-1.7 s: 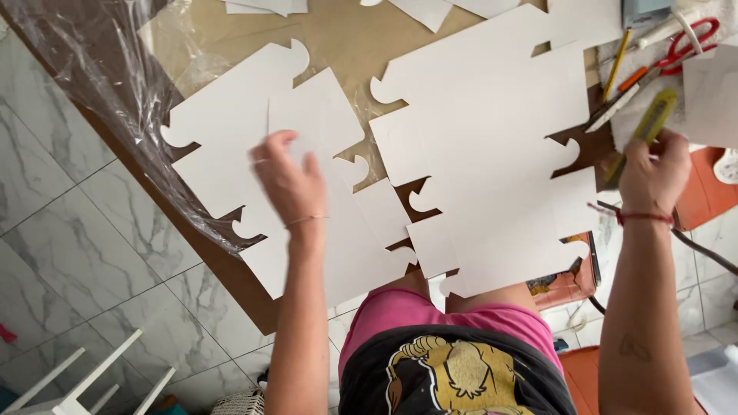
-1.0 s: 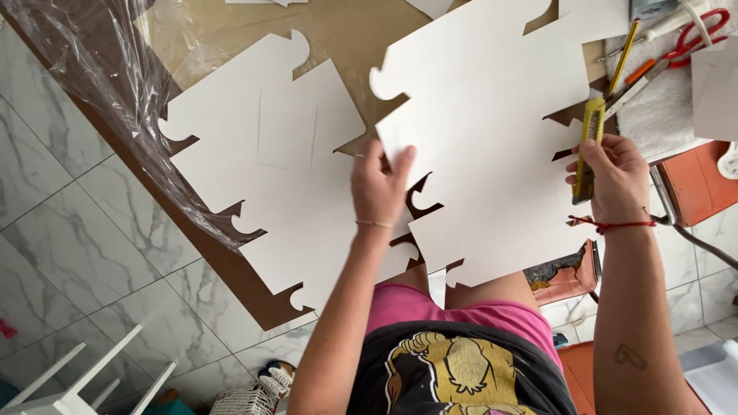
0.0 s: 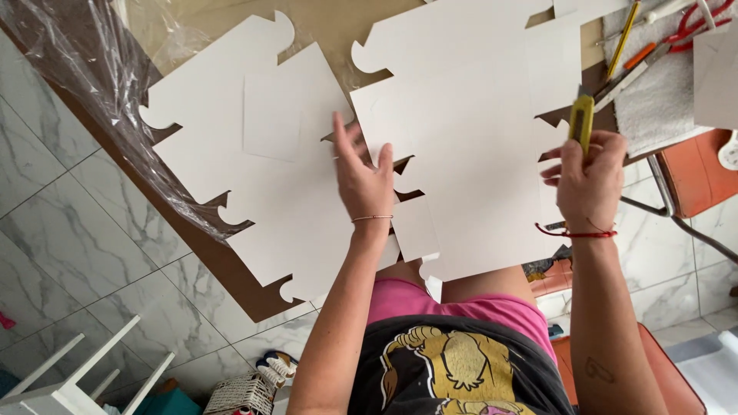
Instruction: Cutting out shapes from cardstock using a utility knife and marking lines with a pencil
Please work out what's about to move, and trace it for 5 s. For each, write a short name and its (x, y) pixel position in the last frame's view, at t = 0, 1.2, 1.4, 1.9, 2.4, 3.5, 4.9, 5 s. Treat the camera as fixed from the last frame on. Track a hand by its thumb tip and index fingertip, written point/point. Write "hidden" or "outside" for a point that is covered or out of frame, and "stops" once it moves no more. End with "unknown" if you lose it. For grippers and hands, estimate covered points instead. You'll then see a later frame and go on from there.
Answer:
yellow utility knife: (580, 129) (499, 87) (499, 89) (503, 106) (508, 131) (520, 148) (430, 81) (429, 80)
large white cardstock cutout with hooked tabs: (475, 136) (471, 135) (471, 135) (471, 135) (471, 135) (467, 135) (437, 134) (437, 134)
left hand: (383, 148)/(339, 117) (423, 96)/(428, 66) (424, 97)/(428, 66) (424, 99)/(428, 67) (425, 99)/(428, 67) (429, 117)/(430, 78) (408, 151)/(415, 122) (407, 151)/(414, 122)
right hand: (571, 143)/(580, 141) (507, 113)/(511, 73) (508, 115)/(512, 74) (510, 133)/(515, 93) (512, 157)/(520, 119) (527, 168)/(525, 129) (452, 73)/(427, 72) (452, 74)/(427, 72)

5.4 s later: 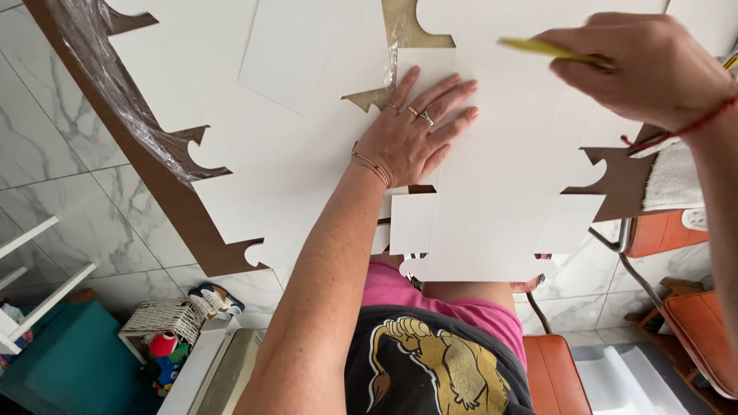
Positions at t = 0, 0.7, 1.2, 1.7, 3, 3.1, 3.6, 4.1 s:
yellow utility knife: (556, 52) outside outside (617, 156) (552, 108) (551, 109) stops
large white cardstock cutout with hooked tabs: (502, 136) (521, 165) (526, 126) (433, 129) (429, 116) stops
left hand: (451, 144)/(479, 112) (410, 268)/(389, 249) (322, 204)/(303, 198) (424, 117)/(438, 88) (478, 120)/(497, 80) stops
right hand: (567, 57)/(548, 41) (595, 19)/outside (725, 36)/outside (586, 170)/(609, 176) (544, 146)/(565, 101) (543, 145)/(564, 101) (541, 144)/(562, 101) (540, 145)/(558, 102)

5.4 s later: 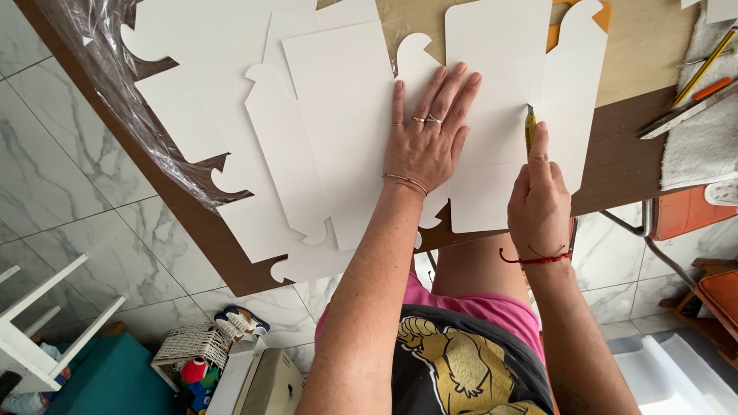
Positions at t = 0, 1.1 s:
yellow utility knife: (530, 134) (526, 172)
right hand: (533, 170)/(545, 127) (524, 209)/(538, 169)

